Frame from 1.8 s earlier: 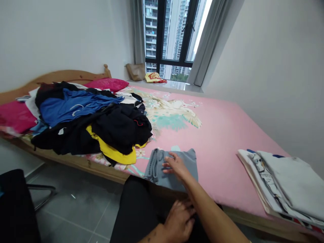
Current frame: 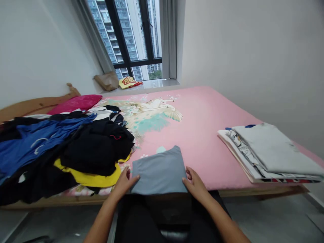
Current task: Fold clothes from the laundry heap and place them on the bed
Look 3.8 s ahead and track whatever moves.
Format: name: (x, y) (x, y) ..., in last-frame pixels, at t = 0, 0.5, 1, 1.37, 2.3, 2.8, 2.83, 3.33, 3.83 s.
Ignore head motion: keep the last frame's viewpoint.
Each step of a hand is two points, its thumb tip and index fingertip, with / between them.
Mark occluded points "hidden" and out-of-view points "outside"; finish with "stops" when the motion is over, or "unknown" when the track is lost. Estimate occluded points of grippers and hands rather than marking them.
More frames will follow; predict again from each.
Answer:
gray-blue trousers: (159, 173) (161, 178) (194, 121) (197, 125) stops
dark garment with red trim: (96, 146) (96, 146) (96, 146) (96, 146) (104, 149) (129, 159) (134, 161) (149, 166) (152, 176)
right hand: (184, 178)/(185, 167) (189, 172)/(183, 169) unknown

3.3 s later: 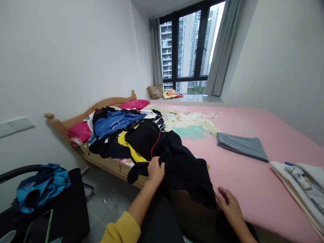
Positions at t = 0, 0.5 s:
dark garment with red trim: (180, 165) (184, 173)
left hand: (165, 166)/(163, 161) outside/(207, 236)
right hand: (216, 193)/(217, 188) (201, 215)/(196, 209)

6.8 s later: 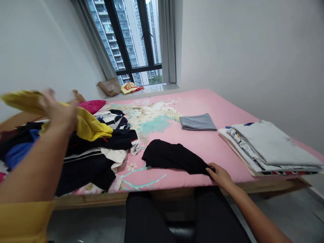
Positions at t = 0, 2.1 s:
yellow shirt: (78, 120) (117, 162)
plain black garment: (175, 157) (241, 230)
right hand: (207, 168)/(206, 167) (282, 151)/(267, 142)

